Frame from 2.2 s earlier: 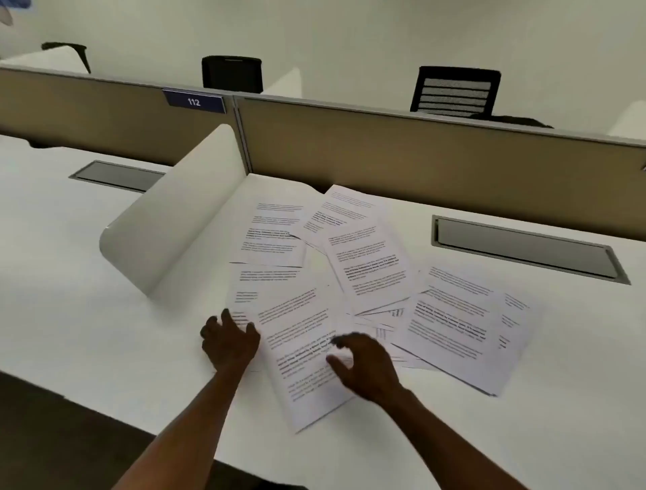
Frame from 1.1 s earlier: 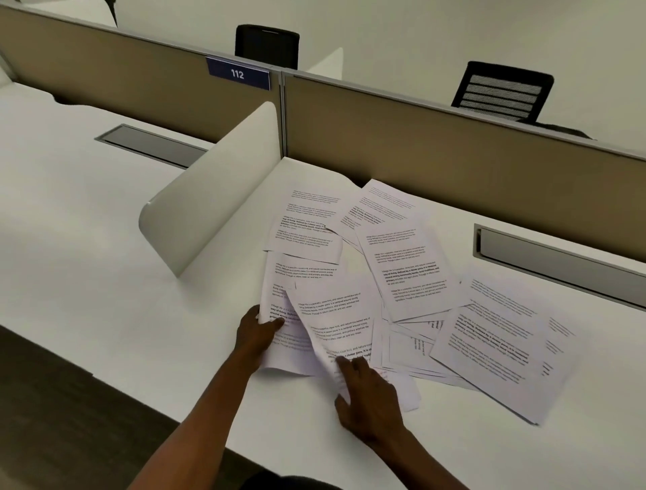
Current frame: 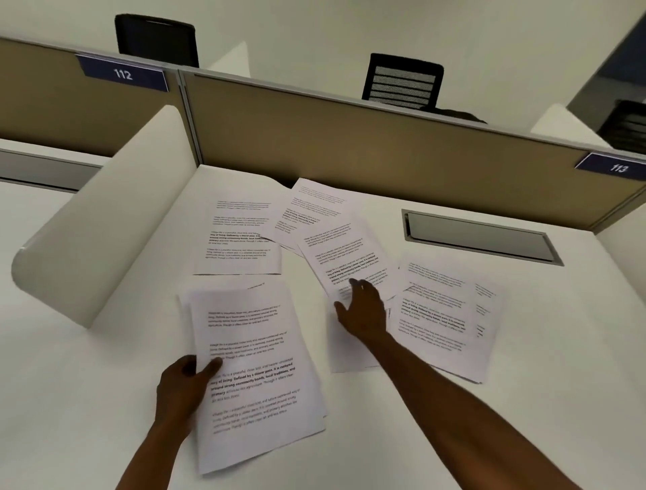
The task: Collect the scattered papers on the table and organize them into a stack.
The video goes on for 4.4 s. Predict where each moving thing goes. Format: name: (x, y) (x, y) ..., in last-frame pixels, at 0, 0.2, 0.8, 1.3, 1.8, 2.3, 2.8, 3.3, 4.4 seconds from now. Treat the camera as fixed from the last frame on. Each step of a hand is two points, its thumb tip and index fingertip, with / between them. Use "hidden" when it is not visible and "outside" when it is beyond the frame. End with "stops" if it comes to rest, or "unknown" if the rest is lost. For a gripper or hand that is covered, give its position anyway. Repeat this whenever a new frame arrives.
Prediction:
printed white paper sheets: (254, 372) (253, 369) (258, 358) (249, 369) hidden hidden hidden hidden hidden
printed white paper sheets: (348, 263) (344, 261) (345, 262) (262, 320) (255, 349) (264, 354) (247, 353) stops
printed white paper sheets: (439, 315) (439, 315) (439, 315) (439, 315) (439, 315) (439, 315) (426, 317) (424, 327) (413, 352)
printed white paper sheets: (351, 341) (351, 341) (351, 341) (351, 341) (351, 341) (351, 341) (353, 310) (359, 326) (378, 423)
left hand: (220, 361)/(214, 363) (221, 358)/(201, 354) (224, 343)/(192, 317) (215, 320)/(230, 333) (217, 348)/(211, 340) (236, 346)/(191, 315) (354, 338)/(346, 300) (372, 329)/(355, 294) (376, 315)/(364, 326)
right hand: (336, 301)/(353, 279) (338, 303)/(352, 280) (343, 294)/(342, 275) (268, 367)/(270, 338) (274, 353)/(287, 333) (331, 344)/(352, 315) (398, 350)/(421, 332) (437, 348)/(481, 339) (442, 385)/(462, 373)

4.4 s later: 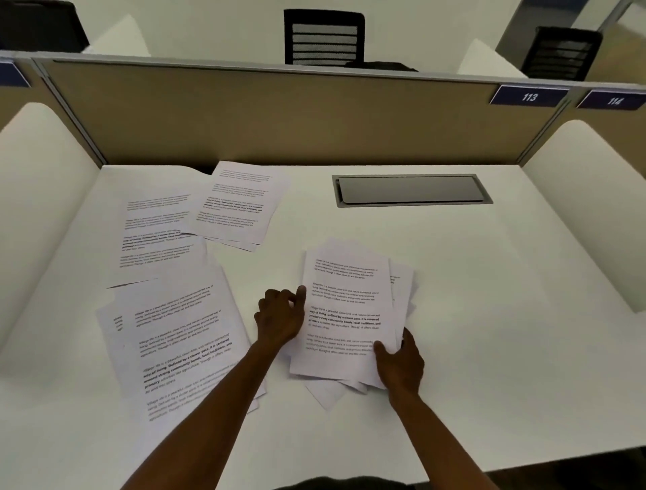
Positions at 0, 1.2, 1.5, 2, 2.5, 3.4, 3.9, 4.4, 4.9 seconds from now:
printed white paper sheets: (348, 315) (363, 325) (358, 330) (343, 324) (246, 318) (179, 345) (186, 339) stops
printed white paper sheets: (328, 389) (331, 404) (326, 418) (297, 433) outside outside hidden hidden hidden
left hand: (302, 288)/(296, 302) (332, 317)/(303, 290) (328, 315)/(304, 301) (319, 321)/(315, 290) (212, 340)/(186, 308) (142, 349)/(100, 331) (179, 233)/(161, 217) (217, 211)/(180, 196) (205, 200)/(201, 191)
right hand: (375, 342)/(395, 326) (380, 364)/(393, 342) (382, 368)/(387, 343) (371, 348)/(378, 329) (288, 316)/(302, 284) (217, 321)/(246, 288) (237, 227)/(266, 227) (233, 249)/(250, 238) (256, 231)/(257, 222)

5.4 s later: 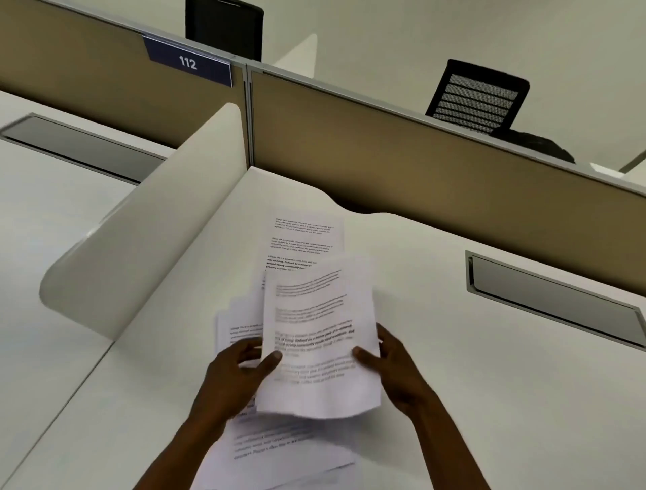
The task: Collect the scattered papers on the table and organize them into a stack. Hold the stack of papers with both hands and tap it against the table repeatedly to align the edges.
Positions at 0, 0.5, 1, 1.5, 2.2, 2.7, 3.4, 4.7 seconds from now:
printed white paper sheets: (317, 335) (287, 380) (286, 387) (286, 387) (286, 387) hidden hidden hidden
printed white paper sheets: (301, 253) (301, 253) (301, 253) (306, 262) (323, 217) (290, 375) (290, 373) (302, 389)
left hand: (279, 353)/(267, 339) (245, 400)/(239, 364) (270, 320)/(250, 292) (297, 277)/(273, 260) (239, 285)/(233, 273) (235, 391)/(230, 381) (253, 362)/(218, 363) (273, 380)/(266, 360)
right hand: (353, 350)/(355, 324) (318, 404)/(333, 357) (339, 310)/(362, 295) (321, 269)/(335, 279) (353, 238)/(362, 228) (334, 373)/(343, 355) (327, 369)/(361, 359) (335, 394)/(333, 376)

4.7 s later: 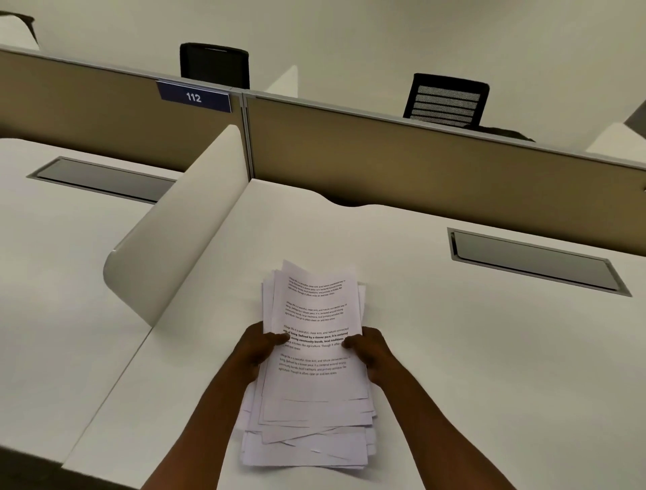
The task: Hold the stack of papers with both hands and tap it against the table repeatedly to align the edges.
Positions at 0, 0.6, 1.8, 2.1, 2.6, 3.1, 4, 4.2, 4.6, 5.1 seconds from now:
printed white paper sheets: (315, 341) (335, 294) (323, 336) (323, 333) (330, 330) (350, 243) (351, 292) stops
left hand: (290, 337)/(283, 327) (306, 300)/(301, 286) (295, 326)/(269, 307) (303, 332)/(270, 299) (302, 328)/(271, 306) (301, 262)/(295, 248) (317, 284)/(297, 259) (313, 278)/(305, 258) (315, 284)/(310, 265) (313, 294)/(307, 275)
right hand: (344, 346)/(341, 335) (357, 303)/(361, 289) (356, 330)/(374, 317) (351, 332)/(376, 313) (362, 334)/(372, 320) (387, 277)/(393, 262) (383, 290)/(397, 269) (385, 286)/(393, 274) (376, 297)/(382, 283) (371, 307)/(378, 292)

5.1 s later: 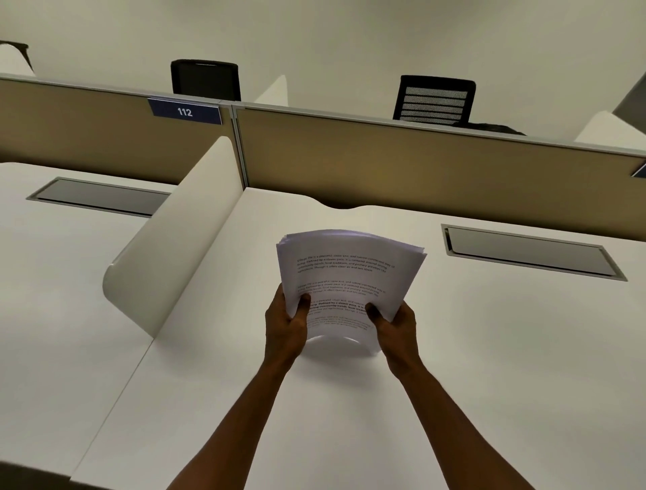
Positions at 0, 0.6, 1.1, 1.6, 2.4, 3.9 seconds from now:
printed white paper sheets: (343, 291) (344, 286) (336, 291) (335, 310) (337, 306) (347, 274)
left hand: (307, 295)/(301, 278) (324, 247)/(290, 184) (283, 263)/(283, 264) (281, 295)/(285, 292) (284, 301)/(281, 291) (316, 264)/(316, 261)
right hand: (365, 305)/(371, 290) (385, 293)/(378, 283) (410, 298)/(425, 253) (383, 314)/(387, 301) (387, 314)/(391, 300) (396, 258)/(419, 213)

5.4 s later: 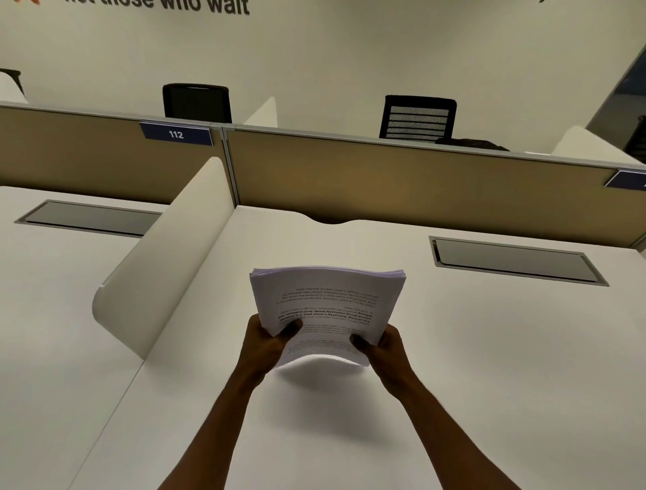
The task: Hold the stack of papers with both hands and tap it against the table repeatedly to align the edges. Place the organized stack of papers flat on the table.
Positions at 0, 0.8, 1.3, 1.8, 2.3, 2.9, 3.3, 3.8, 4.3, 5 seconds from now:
printed white paper sheets: (325, 313) (322, 303) (323, 313) (327, 325) (330, 333) (327, 327) (331, 327) (347, 293) (335, 304) (322, 358)
left hand: (300, 323)/(296, 304) (307, 274)/(309, 261) (272, 289)/(272, 287) (277, 306)/(280, 306) (283, 325)/(279, 314) (278, 323)/(276, 315) (285, 325)/(275, 307) (323, 279)/(327, 267) (299, 293)/(303, 289) (295, 333)/(282, 327)
right hand: (350, 337)/(350, 319) (362, 301)/(352, 294) (373, 315)/(375, 293) (375, 315)/(380, 302) (373, 335)/(377, 321) (372, 333)/(379, 318) (375, 332)/(382, 318) (388, 283)/(383, 266) (369, 287)/(372, 274) (360, 341)/(352, 329)

